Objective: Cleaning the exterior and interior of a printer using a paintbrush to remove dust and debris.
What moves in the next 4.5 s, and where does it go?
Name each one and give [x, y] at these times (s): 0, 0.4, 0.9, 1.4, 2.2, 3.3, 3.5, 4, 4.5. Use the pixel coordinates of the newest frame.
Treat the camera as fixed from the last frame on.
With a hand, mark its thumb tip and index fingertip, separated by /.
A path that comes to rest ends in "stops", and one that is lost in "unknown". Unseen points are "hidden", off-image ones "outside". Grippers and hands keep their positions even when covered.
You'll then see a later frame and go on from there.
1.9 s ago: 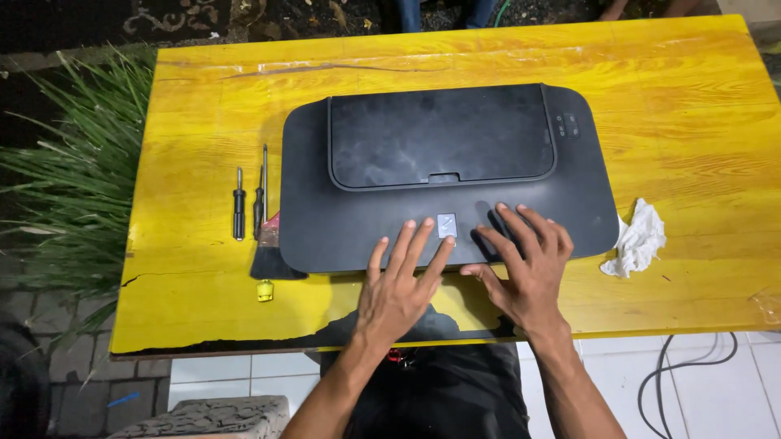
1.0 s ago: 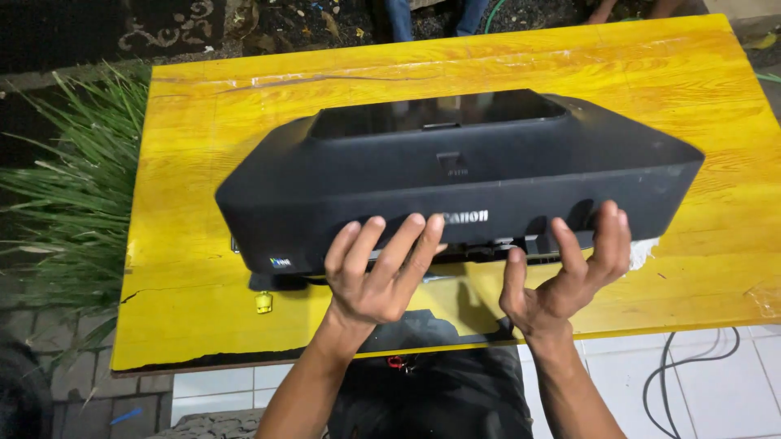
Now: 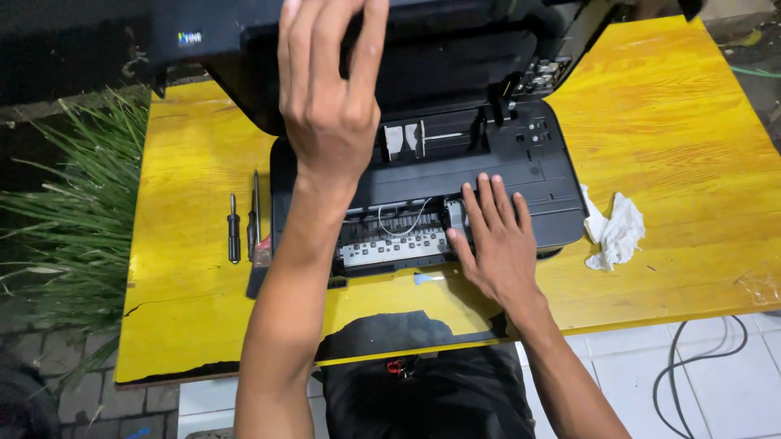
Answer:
black printer lid: [421, 51] [413, 55] [412, 62] [409, 58] [397, 66] stops
red-handled paintbrush: [259, 262] [259, 262] [259, 262] [259, 262] [259, 262] [259, 262] [254, 245] [229, 257] [229, 257]
left hand: [340, 25]/outside [334, 31]/outside [404, 72]/outside [391, 53]/outside [334, 229]/[308, 196] [293, 260]/[280, 239] [272, 262]/[264, 246] [302, 217]/[274, 189] [334, 166]/[306, 138]
right hand: [450, 230]/[466, 184] [446, 233]/[465, 184] [435, 188]/[461, 135] [422, 125]/[439, 62] [471, 169]/[467, 137] [462, 200]/[467, 166] [464, 201]/[468, 167] [477, 202]/[467, 167] [472, 203]/[466, 165]

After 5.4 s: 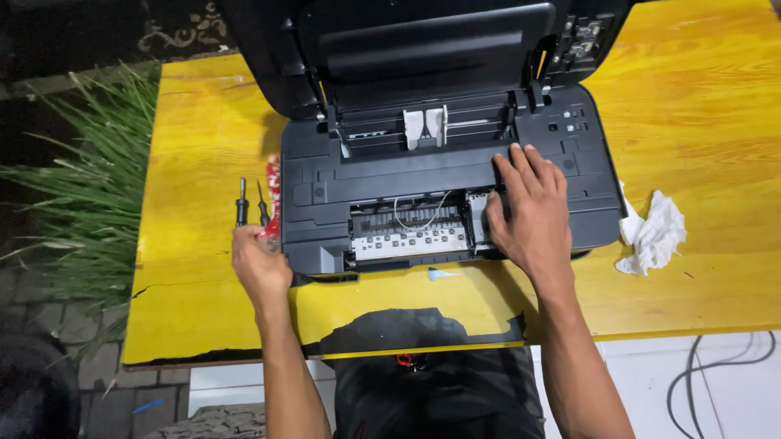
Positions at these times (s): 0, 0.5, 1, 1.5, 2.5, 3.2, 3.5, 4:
red-handled paintbrush: [271, 226] [361, 228] [494, 130] [257, 185] [451, 123] [550, 79] [388, 131] [397, 65]
left hand: [278, 257]/[259, 234] [364, 235]/[341, 226] [444, 206]/[400, 175] [431, 225]/[403, 180] [417, 202]/[398, 174] [400, 193]/[394, 173] stops
right hand: [494, 195]/[496, 157] [453, 221]/[471, 161] [506, 127]/[506, 119] [323, 217]/[294, 194] [492, 118]/[490, 118] [564, 103]/[563, 93] [453, 150]/[440, 145] [438, 142]/[431, 131]

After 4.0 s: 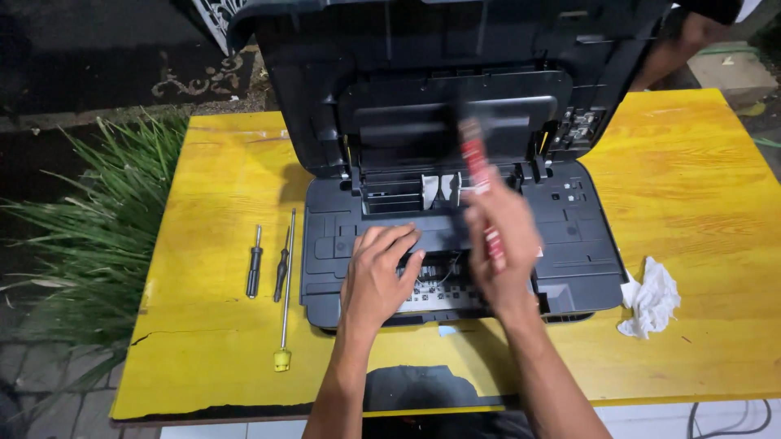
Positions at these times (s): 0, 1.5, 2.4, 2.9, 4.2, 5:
red-handled paintbrush: [476, 165] [324, 233] [399, 199] [315, 221] [599, 205] [588, 177]
left hand: [421, 250]/[420, 234] [394, 259]/[340, 247] [439, 293]/[441, 269] [445, 280]/[440, 259] [401, 241]/[399, 234] [407, 244]/[403, 230]
right hand: [470, 210]/[463, 199] [334, 251]/[311, 239] [408, 202]/[402, 194] [314, 244]/[304, 236] [583, 195]/[583, 195] [599, 172]/[593, 160]

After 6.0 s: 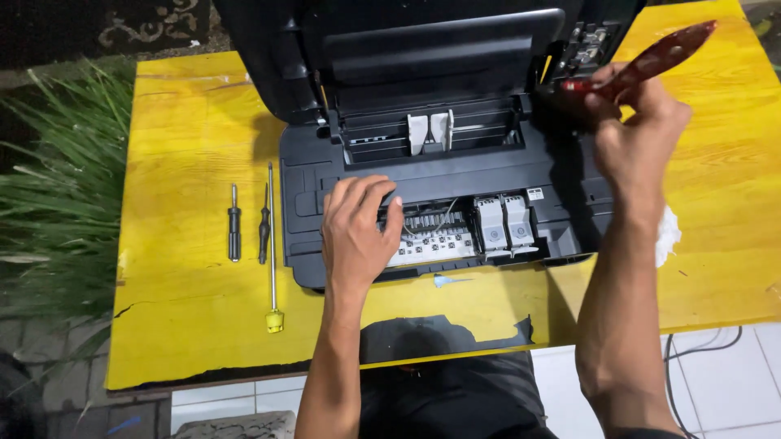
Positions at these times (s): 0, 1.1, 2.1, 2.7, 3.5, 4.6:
red-handled paintbrush: [610, 83] [523, 97] [404, 87] [387, 103] [384, 117] [540, 89]
left hand: [396, 200]/[393, 186] [396, 198]/[390, 185] [394, 196]/[390, 185] [391, 195]/[389, 186] [354, 194]/[369, 176] [368, 192]/[372, 183]
right hand: [600, 92]/[605, 74] [508, 110]/[510, 96] [392, 106]/[395, 87] [379, 118]/[381, 105] [378, 129]/[386, 120] [520, 96]/[530, 84]

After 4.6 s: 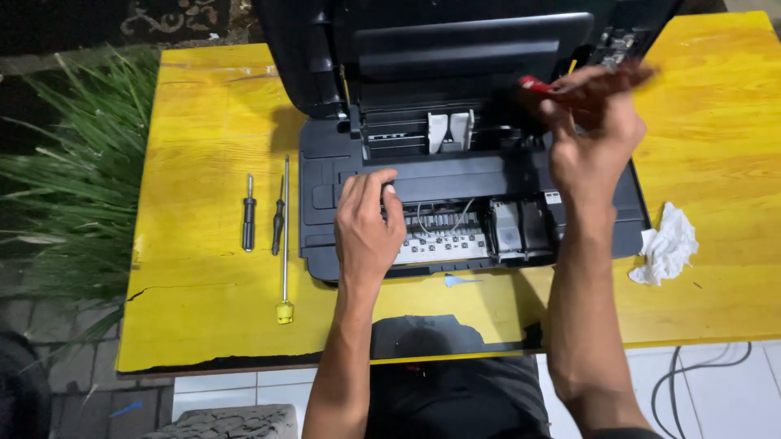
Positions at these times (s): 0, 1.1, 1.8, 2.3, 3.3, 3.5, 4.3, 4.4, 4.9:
red-handled paintbrush: [567, 94] [584, 90] [539, 96] [552, 97] [474, 154] [503, 130] [326, 137] [318, 113] [351, 120]
left hand: [387, 189]/[393, 179] [392, 192]/[396, 182] [393, 192]/[397, 183] [392, 192]/[396, 183] [395, 194]/[403, 184] [406, 199]/[411, 189] [408, 227]/[404, 214] [409, 215]/[408, 190] [411, 213]/[408, 189]
right hand: [547, 100]/[558, 88] [559, 91]/[585, 82] [527, 102]/[552, 74] [540, 97]/[558, 88] [473, 155]/[477, 163] [492, 135]/[501, 151] [313, 149]/[324, 136] [307, 126]/[312, 116] [338, 129]/[350, 124]

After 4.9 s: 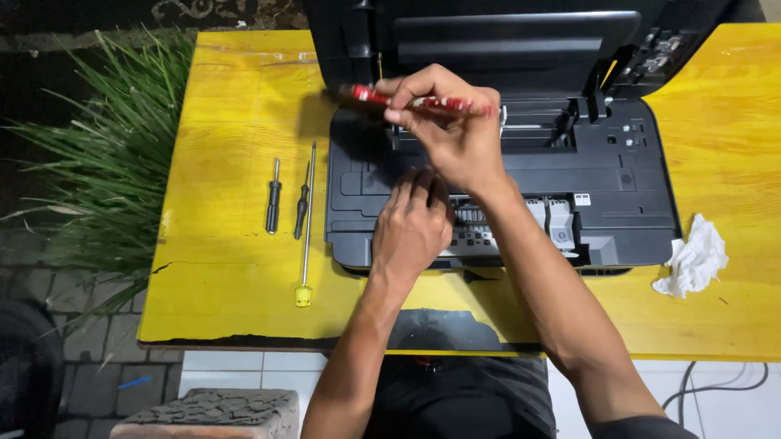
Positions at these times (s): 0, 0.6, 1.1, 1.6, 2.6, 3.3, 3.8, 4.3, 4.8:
red-handled paintbrush: [397, 102] [412, 104] [531, 127] [503, 206] [474, 318] [497, 276] [477, 268] [496, 268] [512, 274]
left hand: [441, 203]/[439, 179] [441, 203]/[439, 184] [419, 186]/[433, 179] [391, 159]/[406, 157] [401, 171]/[412, 162] [398, 167]/[412, 158] stops
right hand: [383, 112]/[396, 107] [400, 106]/[410, 97] [525, 111]/[535, 96] [496, 216]/[496, 213] [481, 350]/[465, 338] [484, 283]/[493, 272] [478, 269]/[477, 265] [493, 272]/[494, 270] [508, 280]/[505, 272]

